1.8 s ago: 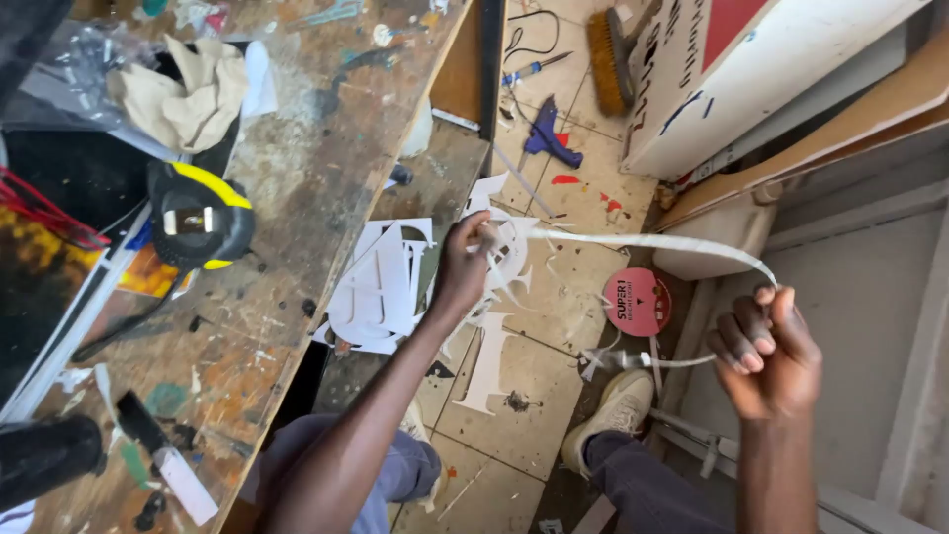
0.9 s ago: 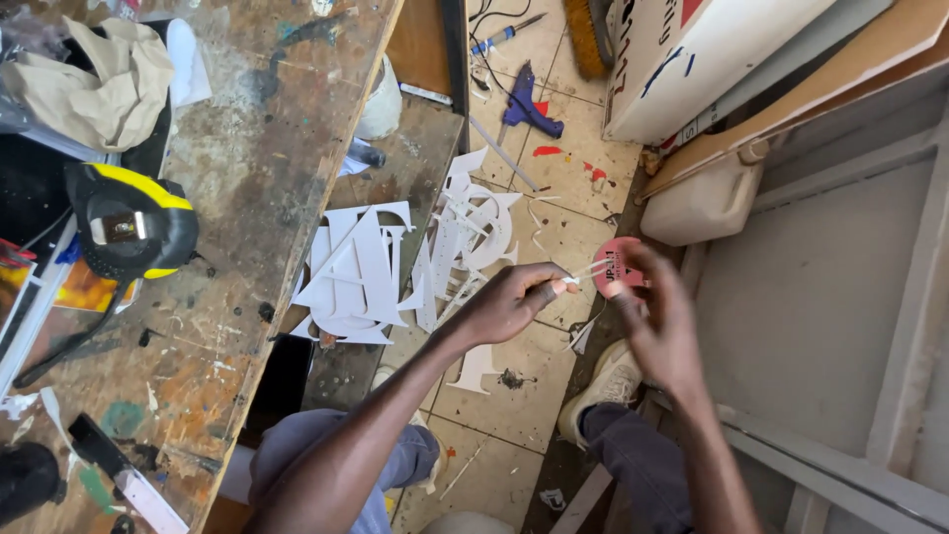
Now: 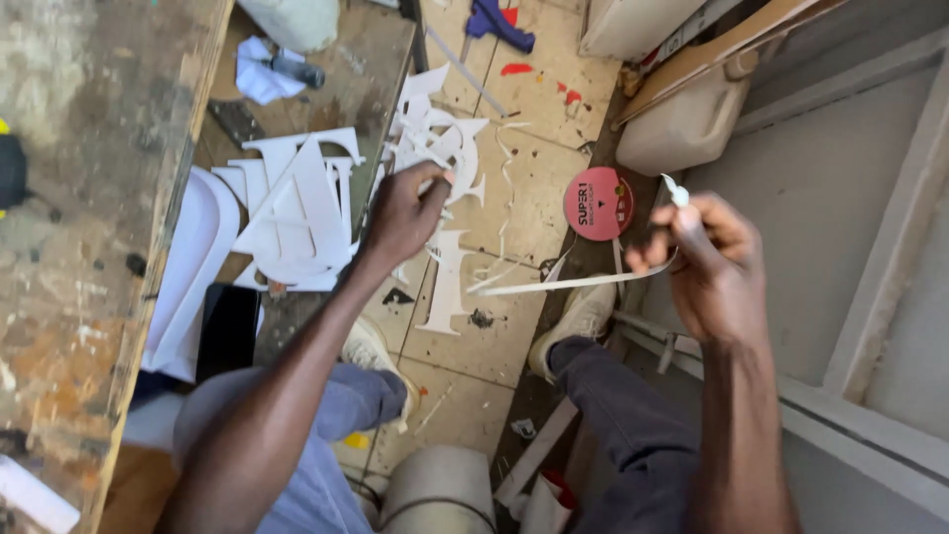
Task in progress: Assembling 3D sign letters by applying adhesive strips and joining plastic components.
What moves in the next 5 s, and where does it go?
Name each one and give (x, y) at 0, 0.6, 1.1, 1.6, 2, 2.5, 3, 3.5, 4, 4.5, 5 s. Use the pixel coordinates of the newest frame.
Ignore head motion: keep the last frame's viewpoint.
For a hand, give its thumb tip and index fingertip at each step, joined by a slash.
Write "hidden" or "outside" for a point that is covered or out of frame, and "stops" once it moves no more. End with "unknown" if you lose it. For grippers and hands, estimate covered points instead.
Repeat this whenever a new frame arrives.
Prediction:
thin white adhesive strip: (615, 277) (564, 210) (580, 272) (476, 267) (447, 279) (699, 197) (659, 205) (626, 252) (487, 276) (474, 316) (506, 226)
long white tape backing strip: hidden hidden hidden hidden hidden (594, 191) (590, 143) (584, 147) (387, 196) (393, 197) (493, 247)
left hand: (446, 180)/(455, 191) (373, 177)/(407, 169) (538, 305)/(542, 332) (386, 123)/(427, 135) (401, 140)/(439, 157) (470, 233)/(483, 233) (248, 62)/(303, 82) (353, 269)/(462, 254) (274, 82)/(352, 66) (331, 98)/(386, 93) (480, 250)/(494, 224)
right hand: (680, 214)/(659, 222) (566, 209)/(537, 215) (654, 182)/(634, 189) (487, 281)/(475, 306) (462, 294)/(453, 316) (857, 150)/(829, 153) (918, 171)/(881, 179) (775, 146)/(777, 141) (507, 274)/(487, 297) (506, 320)/(487, 336) (520, 237)/(512, 249)

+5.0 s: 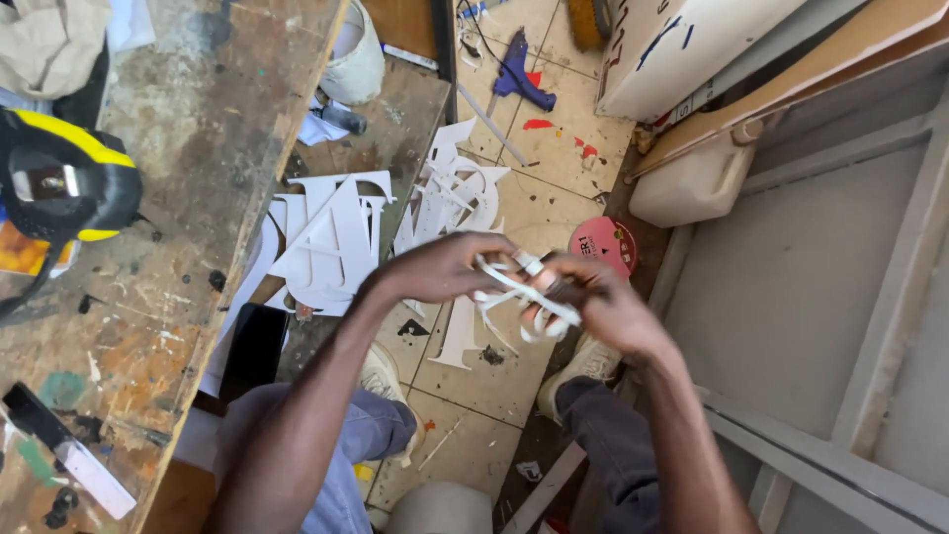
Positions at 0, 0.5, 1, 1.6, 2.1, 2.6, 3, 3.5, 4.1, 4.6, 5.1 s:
white plastic letter O: (463, 202) (463, 202) (463, 202) (463, 202) (463, 202) (463, 202) (463, 202) (463, 202) (463, 202) (463, 202) (487, 217)
thin white adhesive strip: (534, 268) (635, 254) (611, 243) (520, 252) (513, 246) (549, 248) (538, 258) (623, 258) (597, 254) (631, 282) (639, 257)
long white tape backing strip: (512, 289) (555, 64) (548, 178) stops
left hand: (507, 287)/(522, 266) (655, 133)/(753, 43) (646, 115)/(619, 30) (515, 243)/(518, 239) (503, 233)/(508, 234) (535, 237)/(551, 257) (537, 244)/(540, 256) (560, 318)/(557, 334) (504, 261)/(511, 268) (498, 265)/(490, 244) (502, 264)/(490, 235)
right hand: (546, 280)/(537, 291) (636, 239)/(631, 252) (619, 250)/(613, 254) (520, 267)/(517, 253) (516, 254)/(519, 237) (544, 261)/(547, 243) (538, 268)/(539, 252) (661, 214)/(657, 204) (622, 249)/(633, 231) (681, 245)/(674, 241) (645, 265)/(632, 253)

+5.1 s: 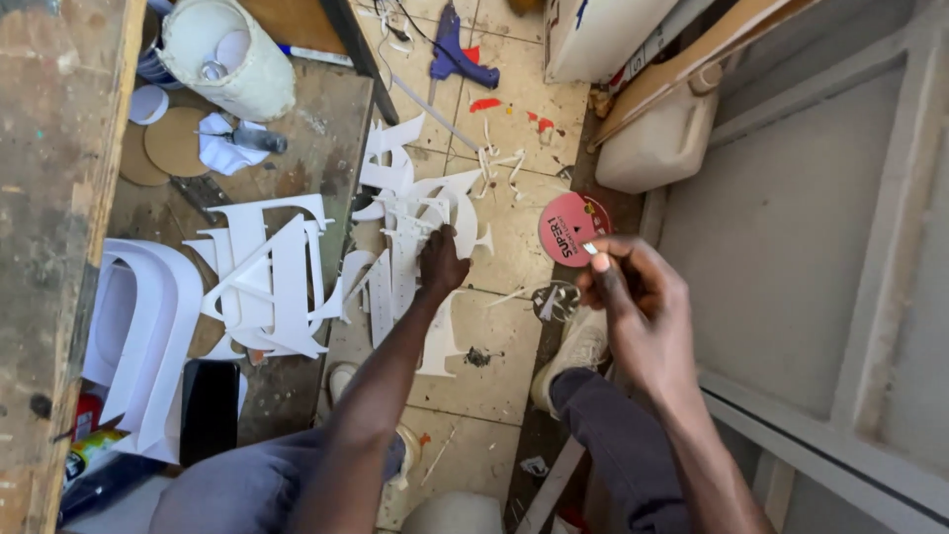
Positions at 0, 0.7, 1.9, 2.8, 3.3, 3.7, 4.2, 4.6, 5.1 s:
white plastic letter O: (437, 221) (411, 393) (293, 356) (351, 297) (316, 303) (375, 198) (286, 393) (239, 511) (312, 374)
thin white adhesive strip: (592, 252) (585, 250) (614, 277) (600, 276) (586, 274) (587, 259) (535, 241) (500, 263) (502, 252)
left hand: (471, 262)/(453, 233) (482, 329)/(492, 266) (499, 278)/(504, 246) (483, 291)/(503, 289) (464, 267)/(497, 246) (387, 198)/(400, 180) (404, 197)/(425, 217) (457, 225)/(479, 259) (465, 282)/(490, 224)
right hand: (599, 261)/(583, 249) (566, 247)/(569, 241) (668, 202)/(650, 200) (622, 210)/(608, 205) (610, 212)/(613, 190) (596, 218)/(577, 202) (535, 237)/(521, 235) (496, 261)/(482, 265) (496, 257)/(496, 251)

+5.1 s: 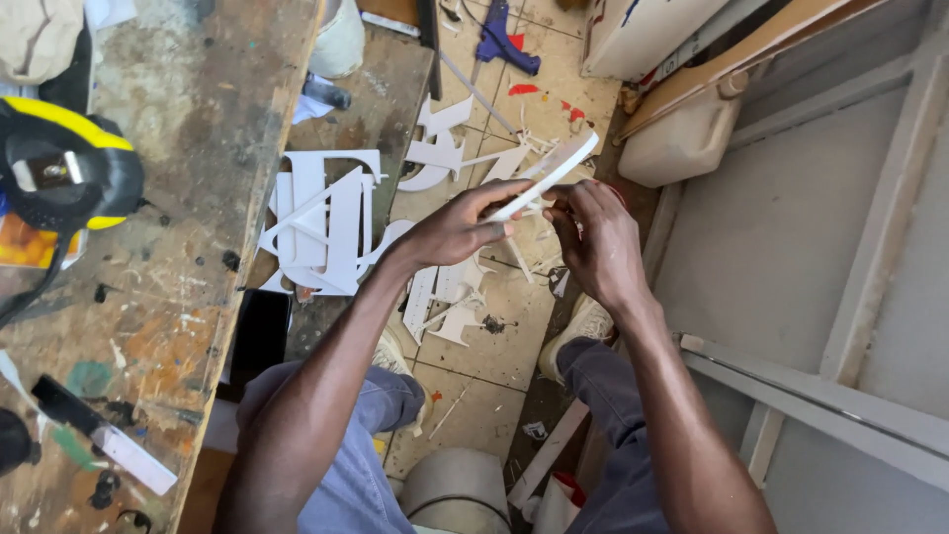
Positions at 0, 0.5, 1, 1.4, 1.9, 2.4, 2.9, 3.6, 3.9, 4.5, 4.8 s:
white plastic letter O: (543, 181) (546, 200) (549, 220) (528, 208) (526, 248) (528, 235) (543, 201) (549, 243) (542, 300) (516, 258) (525, 256)
thin white adhesive strip: (550, 206) (635, 186) (612, 190) (596, 204) (541, 203) (547, 204) (624, 179) (610, 202) (582, 266) (555, 218) (536, 227)
left hand: (512, 231)/(538, 184) (499, 171)/(522, 177) (520, 204)/(538, 188) (506, 183)/(516, 174) (531, 225)/(546, 205) (534, 212)/(544, 204) (480, 158)/(504, 158) (521, 198)/(542, 227) (508, 285)/(531, 247) (513, 210)/(511, 216) (509, 236)/(518, 218)
right hand: (544, 210)/(545, 204) (615, 181)/(613, 176) (601, 182)/(598, 178) (605, 189)/(601, 179) (553, 204)/(551, 203) (550, 206)/(553, 205) (613, 174)/(617, 172) (600, 203)/(605, 201) (582, 270)/(584, 267) (556, 220)/(553, 216) (540, 229)/(540, 221)

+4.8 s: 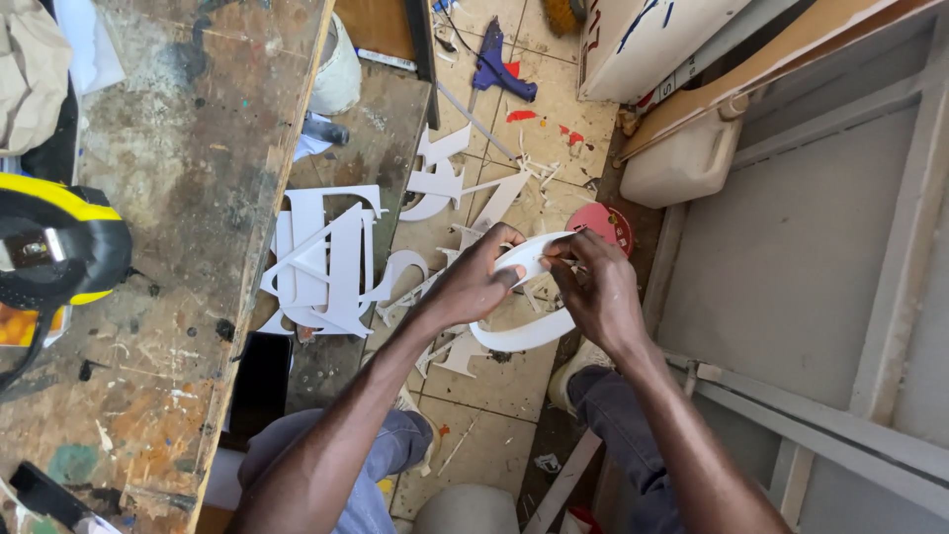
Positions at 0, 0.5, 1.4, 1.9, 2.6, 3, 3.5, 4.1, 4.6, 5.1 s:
white plastic letter O: (534, 291) (534, 292) (503, 256) (521, 278) (529, 288) (539, 290) (544, 300) (543, 306) (543, 280) (534, 294)
thin white adhesive strip: (544, 261) (537, 259) (553, 225) (542, 234) (552, 238) (557, 235) (563, 239) (565, 247) (552, 255) (566, 247)
left hand: (517, 271)/(525, 251) (527, 280)/(543, 264) (481, 220)/(489, 214) (500, 236)/(513, 232) (511, 248)/(520, 246) (521, 245)/(529, 245) (549, 248)/(531, 262) (551, 260)/(543, 266) (530, 280)/(545, 252) (532, 259)/(536, 255)
right hand: (548, 263)/(549, 255) (544, 259)/(545, 255) (580, 241)/(582, 230) (560, 240)/(563, 232) (560, 231)/(580, 235) (572, 228)/(595, 235) (559, 239)/(583, 236) (550, 253)/(569, 244) (561, 257)/(568, 253) (573, 257)/(579, 246)

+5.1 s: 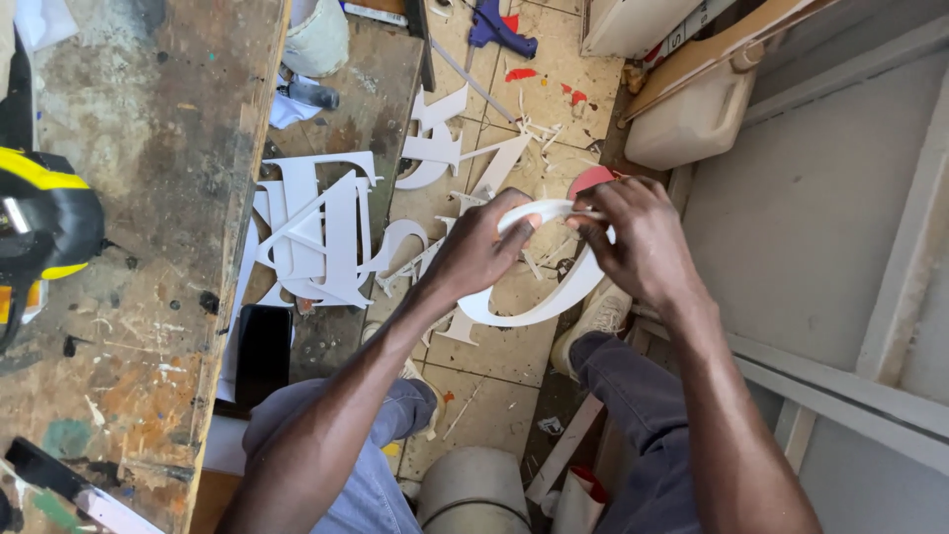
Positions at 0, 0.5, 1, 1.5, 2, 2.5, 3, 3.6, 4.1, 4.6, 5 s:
white plastic letter O: (534, 264) (546, 281) (554, 283) (552, 284) (552, 274) (567, 290) (551, 268) (544, 257) (554, 261) (558, 274) (553, 276)
left hand: (531, 228)/(535, 223) (544, 211)/(539, 234) (537, 201)/(539, 227) (541, 204)/(536, 231) (542, 206)/(535, 232) (549, 218)/(553, 246) (545, 224)/(555, 232) (534, 219)/(551, 210) (539, 210)/(558, 204) (543, 216)/(563, 215) (544, 219)/(559, 223)
right hand: (574, 224)/(580, 212) (572, 211)/(569, 204) (580, 204)/(577, 201) (580, 209)/(576, 208) (584, 201)/(578, 200) (578, 217)/(571, 222) (594, 210)/(579, 211) (581, 213)/(588, 212) (570, 221)/(584, 225) stops

